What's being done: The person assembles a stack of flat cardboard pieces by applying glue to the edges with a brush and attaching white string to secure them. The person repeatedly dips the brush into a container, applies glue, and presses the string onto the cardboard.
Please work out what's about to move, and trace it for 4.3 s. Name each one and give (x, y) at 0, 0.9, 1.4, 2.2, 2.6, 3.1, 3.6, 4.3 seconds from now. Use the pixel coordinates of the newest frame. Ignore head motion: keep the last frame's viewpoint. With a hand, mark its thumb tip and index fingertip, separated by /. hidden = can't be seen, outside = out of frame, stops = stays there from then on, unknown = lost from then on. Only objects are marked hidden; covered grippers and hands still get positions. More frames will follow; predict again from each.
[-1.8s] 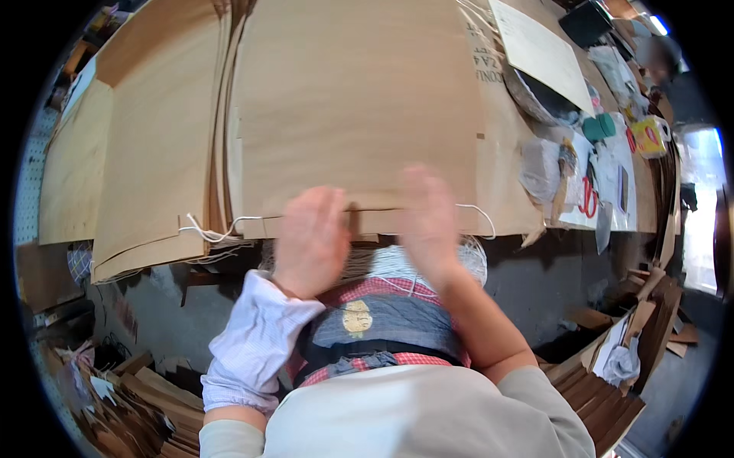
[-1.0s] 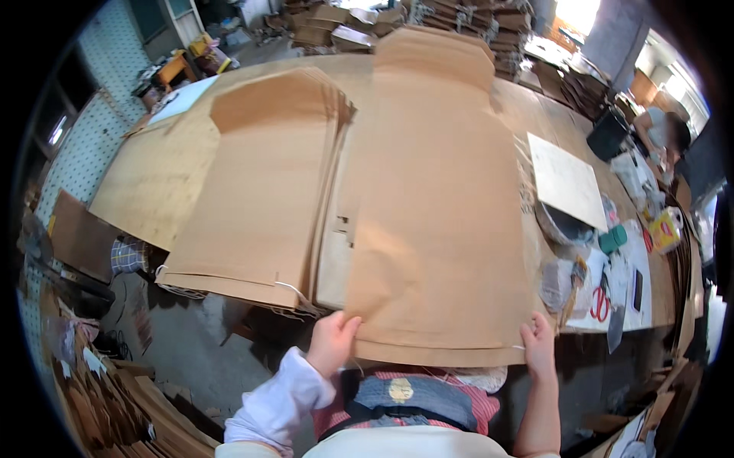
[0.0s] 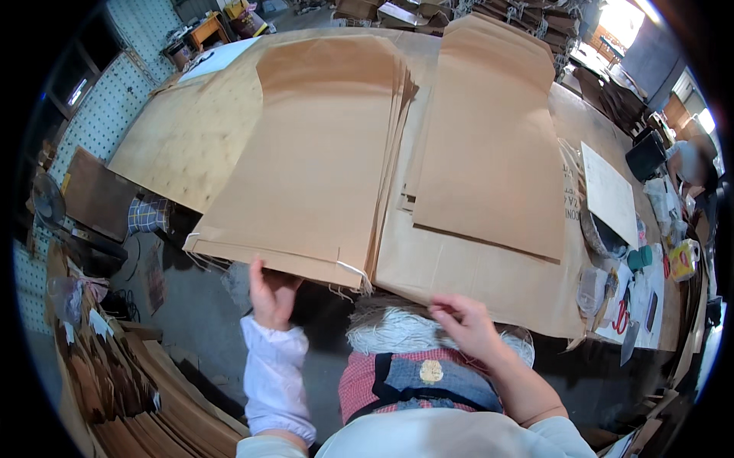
brown paper bag: (315, 160) (347, 81) stops
stack of paper bags with strings: (321, 177) (358, 92) (348, 102) stops
stack of plain brown paper bags: (487, 143) (487, 148) (485, 152) (489, 215) (485, 216) (478, 211) stops
brown paper bag: (487, 137) (487, 144) (485, 148) (487, 211) (485, 206) (478, 197) stops
wooden-handled glue brush: (604, 303) (604, 303) (604, 303) (604, 303) (604, 303) (611, 310) (629, 248) (552, 289)
white string: (351, 269) (382, 129) stops
left hand: (257, 257)/(274, 246) (349, 147)/(327, 136) (403, 175)/(399, 181) (405, 327)/(410, 258) (411, 299)/(431, 238) (431, 313)/(440, 292) (401, 340)/(405, 334) (390, 342)/(393, 340)
right hand: (436, 316)/(433, 300) (549, 231)/(569, 223) (544, 222)/(541, 227) (528, 327)/(553, 297) (525, 317)/(539, 278) (606, 313)/(611, 300) (630, 236)/(629, 248) (546, 296)/(553, 283)

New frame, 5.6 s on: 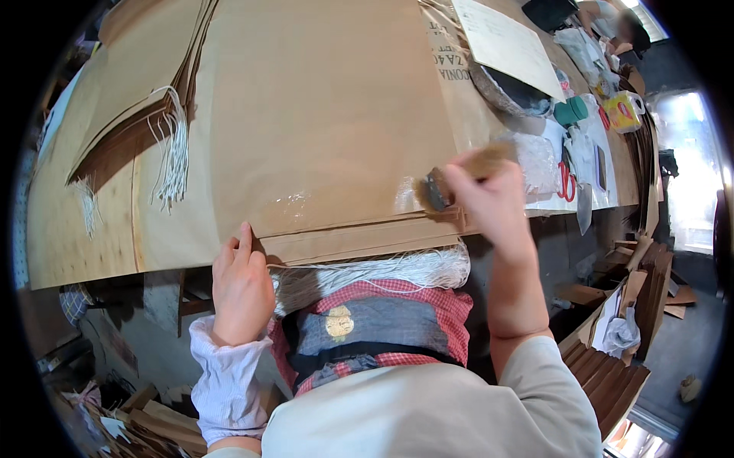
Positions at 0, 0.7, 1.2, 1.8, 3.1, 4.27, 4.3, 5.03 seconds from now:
brown paper bag: (327, 114) (327, 114) (327, 114) (327, 114) (324, 71) (130, 163) (124, 164) (119, 158)
wooden-handled glue brush: (464, 175) (526, 173) (526, 173) (526, 173) (526, 173) (526, 173) (526, 173) (543, 179)
white string: (333, 266) (340, 346) (354, 193) (338, 202) (434, 184) (209, 230) (205, 232) (186, 256)
left hand: (258, 267)/(255, 268) (174, 352)/(171, 360) (239, 218)/(238, 215) (257, 240)/(266, 215) (232, 218)/(219, 199) (114, 249)/(98, 248) (129, 249)/(112, 243) (319, 295)/(316, 291)
right hand: (460, 170)/(459, 167) (442, 296)/(433, 293) (446, 189)/(450, 182) (431, 195)/(436, 190) (431, 189)/(440, 172) (296, 294)/(268, 261) (329, 293)/(301, 270) (538, 181)/(542, 169)

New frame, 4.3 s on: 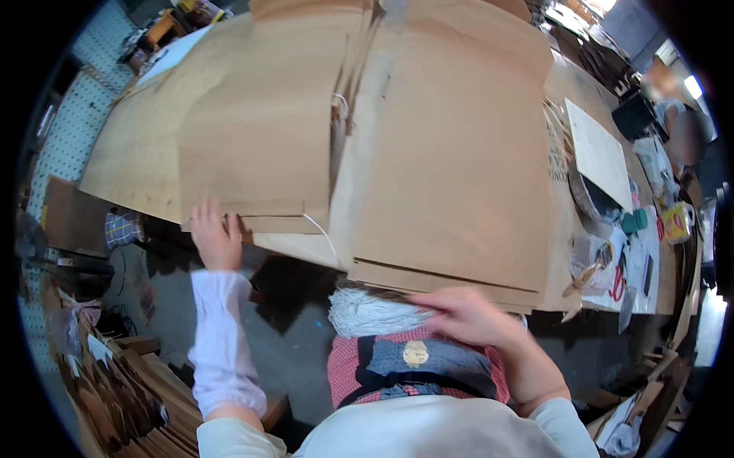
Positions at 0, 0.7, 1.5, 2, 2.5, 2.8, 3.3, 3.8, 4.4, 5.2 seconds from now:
brown paper bag: (456, 149) (456, 149) (456, 149) (456, 149) (456, 149) (456, 149) (456, 149) (456, 149) (476, 166) (473, 161)
wooden-handled glue brush: (588, 269) (602, 273) (516, 251) (580, 272) (506, 262) (545, 260) (602, 262) stops
white string: (323, 235) (306, 245) stops
white string: hidden hidden (418, 296) (427, 299) (424, 300) (426, 301) (456, 353) (484, 262) (481, 260) (553, 279)
left hand: (231, 214)/(216, 199) (399, 326)/(398, 321) (374, 284)/(373, 276) (368, 279)/(367, 275) (368, 277)/(366, 275) (367, 280)/(364, 276) (394, 359)/(392, 359) (348, 236)/(348, 231) (361, 253)/(377, 237) (411, 257)/(407, 228)
right hand: (429, 323)/(413, 297) (598, 275)/(603, 266) (506, 244)/(511, 254) (581, 253)/(575, 259) (498, 255)/(498, 257) (545, 254)/(546, 252) (513, 324)/(511, 303) (542, 281)/(541, 277) (521, 280)/(534, 275) (489, 258)/(504, 233)

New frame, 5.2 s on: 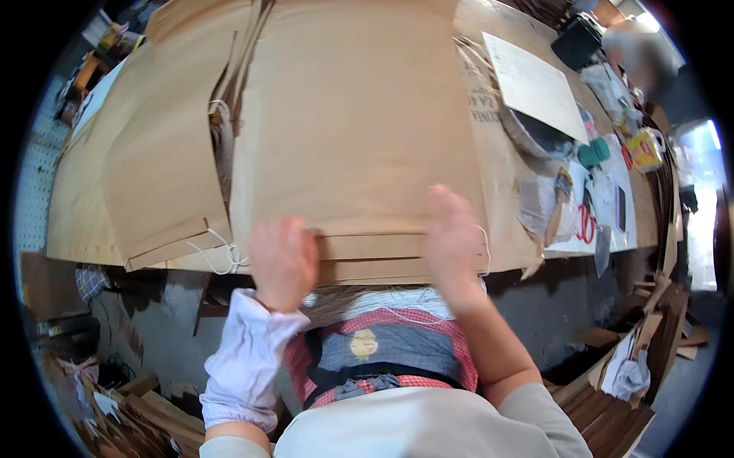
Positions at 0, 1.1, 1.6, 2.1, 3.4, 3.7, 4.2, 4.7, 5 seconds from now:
brown paper bag: (361, 126) (369, 113) (370, 118) (345, 117) (161, 167) stops
wooden-handled glue brush: (557, 206) (557, 206) (557, 206) (557, 206) (561, 218) (580, 144) (579, 142) (390, 250) (342, 234)
white string: (484, 240) (467, 232) (468, 231) (463, 273) hidden (232, 251) stops
left hand: (320, 247)/(304, 218) (273, 230)/(263, 211) (275, 231)/(264, 212) (268, 268)/(264, 275) (335, 261)/(334, 249) (352, 291)/(343, 277) (334, 315)/(336, 310) (285, 309)/(286, 304) (288, 287)/(288, 279)
right hand: (411, 227)/(424, 195) (455, 227)/(472, 215) (458, 224)/(470, 216) (479, 236)/(479, 220) (565, 225)/(568, 213) (578, 138)/(580, 148) (577, 133)/(582, 145) (391, 257)/(388, 237) (334, 244)/(330, 229)

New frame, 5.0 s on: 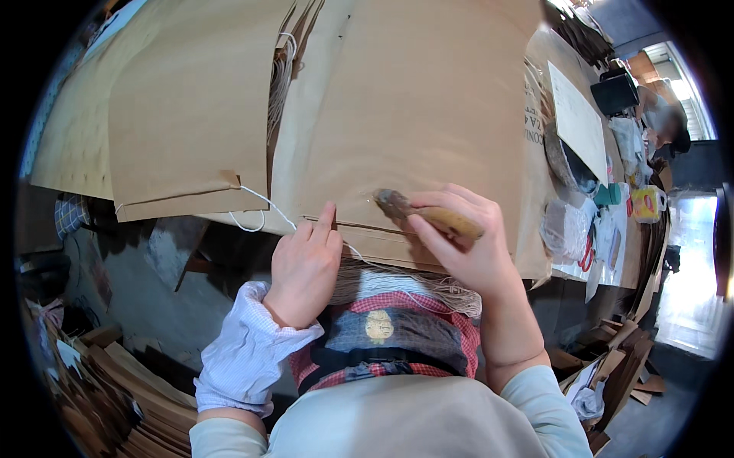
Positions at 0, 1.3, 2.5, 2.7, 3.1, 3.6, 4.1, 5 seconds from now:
brown paper bag: (419, 114) (419, 114) (419, 114) (419, 114) (422, 124) (423, 113) (428, 118) (432, 90)
wooden-handled glue brush: (427, 214) (572, 240) stops
white string: (358, 254) (384, 331) (421, 208) (423, 209) (428, 211) (289, 245) (509, 248) (503, 257)
left hand: (322, 256)/(327, 247) (380, 367)/(372, 361) (326, 191)/(332, 182) (327, 208)/(344, 194) (331, 210)/(351, 198) (334, 204)/(333, 184) (385, 239)/(376, 183) (315, 206)/(304, 222)
right hand: (414, 222)/(415, 206) (478, 304)/(478, 282) (501, 239)/(510, 240) (489, 238)/(507, 235) (500, 246)/(515, 246) (489, 225)/(493, 222) (425, 241)/(453, 202) (511, 245)/(514, 228)

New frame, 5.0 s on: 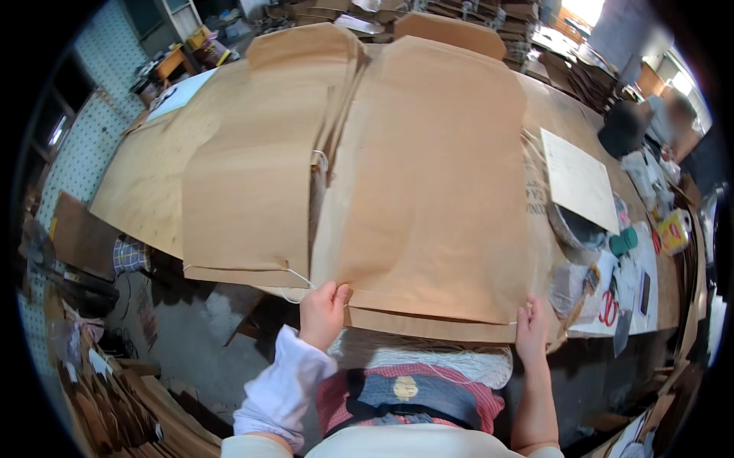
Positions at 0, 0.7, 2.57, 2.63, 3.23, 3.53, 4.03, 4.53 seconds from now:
brown paper bag: (436, 189) (431, 191) (325, 169) stops
wooden-handled glue brush: (581, 298) (581, 298) (591, 298) (597, 297) (608, 234) (609, 230) (427, 306) (471, 298)
white string: (513, 324) (522, 298) hidden hidden (328, 295) stops
left hand: (348, 287)/(340, 299) (353, 282)/(350, 293) (422, 327)/(430, 273) (419, 325)/(423, 273) (380, 355)/(382, 351) (375, 360)/(375, 359) (363, 341)/(363, 332) (362, 336)/(364, 329)
right hand: (523, 312)/(525, 297) (466, 333)/(458, 313) (593, 313)/(594, 295) (602, 296)/(605, 286) (609, 225)/(610, 237) (619, 220)/(619, 228) (423, 312)/(421, 299) (461, 298)/(465, 296)

